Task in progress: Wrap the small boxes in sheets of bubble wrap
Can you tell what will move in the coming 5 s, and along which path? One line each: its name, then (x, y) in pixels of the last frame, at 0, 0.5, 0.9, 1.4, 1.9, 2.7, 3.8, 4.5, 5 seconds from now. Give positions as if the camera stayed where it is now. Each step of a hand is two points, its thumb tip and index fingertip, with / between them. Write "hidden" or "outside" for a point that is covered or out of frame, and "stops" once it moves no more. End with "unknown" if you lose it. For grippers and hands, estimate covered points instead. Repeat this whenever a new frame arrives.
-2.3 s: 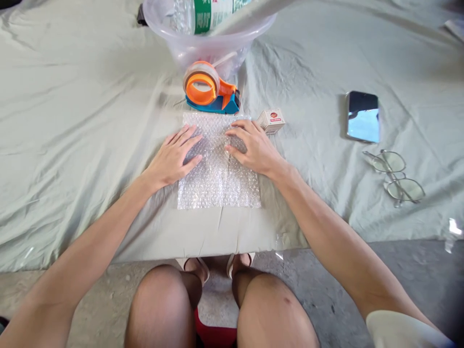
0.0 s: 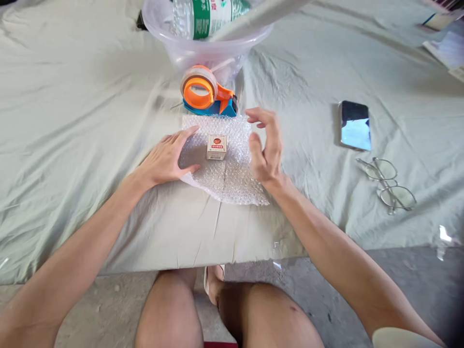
bubble wrap sheet: (221, 162) (220, 165) (220, 165) (218, 166) (222, 168) (220, 168) (210, 176) (214, 179) (213, 177)
small white and red box: (216, 147) (217, 147) (217, 147) (218, 145) (216, 147) (216, 147) (212, 159) hidden hidden
left hand: (195, 167)/(197, 128) (196, 166)/(200, 130) (196, 162)/(199, 129) (191, 150)/(193, 137) (186, 153)/(200, 142) (195, 147)/(197, 130) (202, 157)/(209, 141) (205, 156)/(208, 136) (210, 156)/(193, 128)
right hand: (255, 134)/(241, 111) (219, 155)/(209, 139) (230, 142)/(224, 123) (219, 155)/(210, 137) (246, 131)/(245, 125) (229, 133)/(240, 126) (208, 172)/(202, 146) (219, 160)/(203, 136) (212, 158)/(219, 123)

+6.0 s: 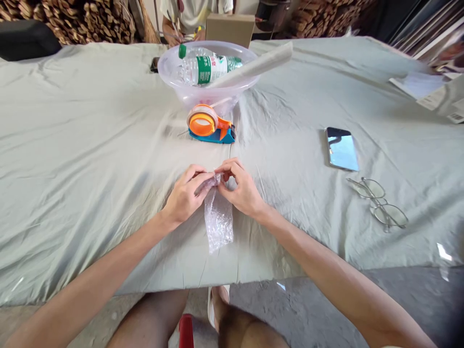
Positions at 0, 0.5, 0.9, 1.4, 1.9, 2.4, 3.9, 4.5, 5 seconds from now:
bubble wrap sheet: (218, 208) (211, 207) (206, 205) (210, 191) (212, 187) (210, 179) (215, 184) (211, 184) (214, 188)
left hand: (208, 181)/(217, 176) (197, 189)/(218, 184) (205, 187)/(215, 185) (214, 188)/(211, 188) (215, 178)/(206, 186) (211, 176)/(207, 165) (216, 189)/(217, 172) (216, 195)/(210, 171) (200, 187)/(215, 176)
right hand: (220, 181)/(216, 174) (231, 188)/(222, 187) (222, 191)/(220, 185) (219, 194)/(221, 186) (209, 196)/(218, 188) (208, 187)/(225, 190) (221, 177)/(220, 182) (215, 183)/(207, 171) (215, 197)/(211, 175)

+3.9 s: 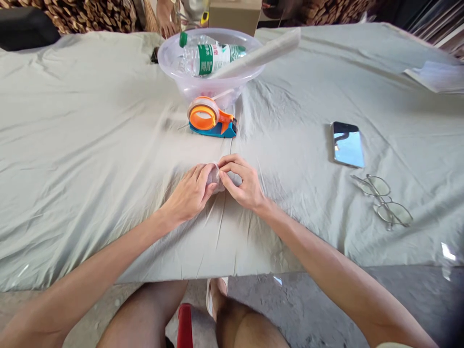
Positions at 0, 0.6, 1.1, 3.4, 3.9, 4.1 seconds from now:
bubble wrap sheet: (215, 179) (211, 179) (214, 182) (216, 189) stops
strip of clear tape: (277, 275) (277, 275) (277, 275) (277, 275) (280, 262) (298, 260)
left hand: (216, 184)/(217, 166) (216, 189)/(210, 165) (200, 181)/(214, 170) (222, 197)/(220, 183) stops
right hand: (221, 171)/(220, 177) (215, 177)/(207, 165) (214, 191)/(211, 169) (266, 320)/(265, 311) (297, 280)/(289, 283) (317, 259)/(315, 258)

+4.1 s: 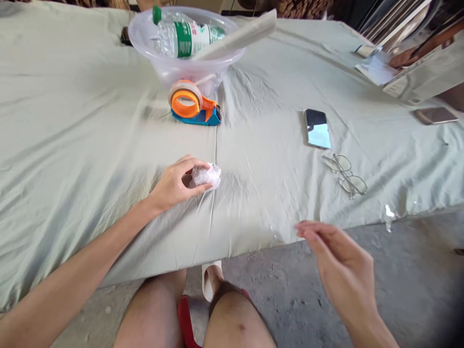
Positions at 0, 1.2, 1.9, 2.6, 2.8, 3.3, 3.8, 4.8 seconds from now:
strip of clear tape: (284, 232) (204, 161) (215, 161) (208, 155) (204, 162) (206, 167) (206, 168) hidden
left hand: (211, 185)/(208, 171) (210, 180)/(205, 169) (208, 182)/(203, 161) (213, 183)/(211, 169) (213, 183)/(212, 171) (211, 183)/(214, 173) (212, 187)/(202, 160) (217, 188)/(213, 165)
right hand: (300, 228)/(298, 228) (220, 163)/(211, 170) (224, 157)/(223, 163) (219, 163)/(214, 167) (218, 164)/(212, 168) (215, 165)/(210, 170) (217, 164)/(210, 170) (203, 181)/(206, 176)

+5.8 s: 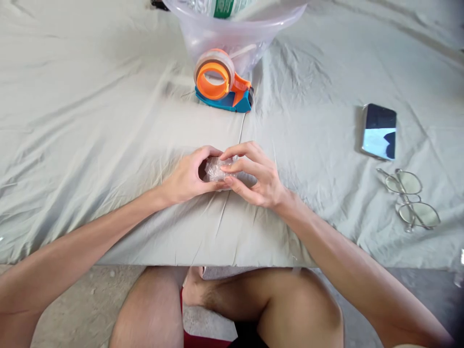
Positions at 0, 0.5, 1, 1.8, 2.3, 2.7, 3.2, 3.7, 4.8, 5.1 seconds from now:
bubble wrap sheet: (216, 169) (224, 174) (223, 168) (225, 169) (225, 168) (220, 160) (221, 163) (223, 163) (223, 160) (221, 159)
left hand: (238, 186)/(224, 161) (237, 188)/(229, 159) (233, 186)/(227, 143) (231, 191)/(235, 148) (227, 179)/(225, 136) (209, 163)/(236, 148) (206, 162)/(231, 148) (204, 161)/(233, 151) (202, 160)/(225, 154) (201, 159)/(226, 152)
right hand: (226, 177)/(225, 176) (256, 154)/(233, 145) (264, 142)/(240, 139) (271, 134)/(242, 139) (244, 155)/(225, 145) (234, 157)/(229, 155) (231, 153)/(227, 156) (240, 149)/(235, 160) (239, 153)/(234, 159) (235, 152)/(230, 158)

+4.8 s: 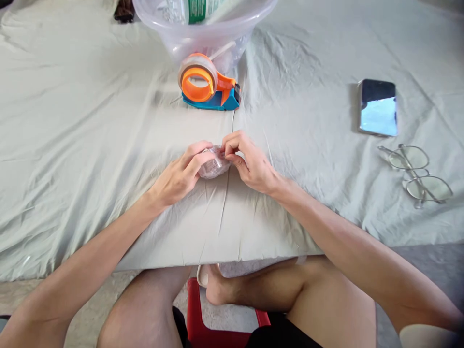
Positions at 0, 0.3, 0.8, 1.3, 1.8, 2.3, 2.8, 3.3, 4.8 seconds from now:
bubble wrap sheet: (215, 163) (212, 163) (212, 164) (210, 155) (200, 150) (202, 155) (205, 159) (200, 154) (200, 158)
left hand: (196, 166)/(215, 158) (195, 165)/(215, 156) (195, 165)/(215, 155) (201, 163)/(204, 140) (206, 157)/(197, 140) (212, 165)/(206, 138) (204, 154)/(205, 144) (197, 146)/(198, 141) (203, 158)/(200, 144)
right hand: (227, 156)/(224, 161) (224, 155)/(221, 161) (228, 152)/(223, 159) (241, 149)/(234, 153) (245, 161)/(239, 168) (247, 136)/(246, 145) (229, 147)/(240, 152) unknown

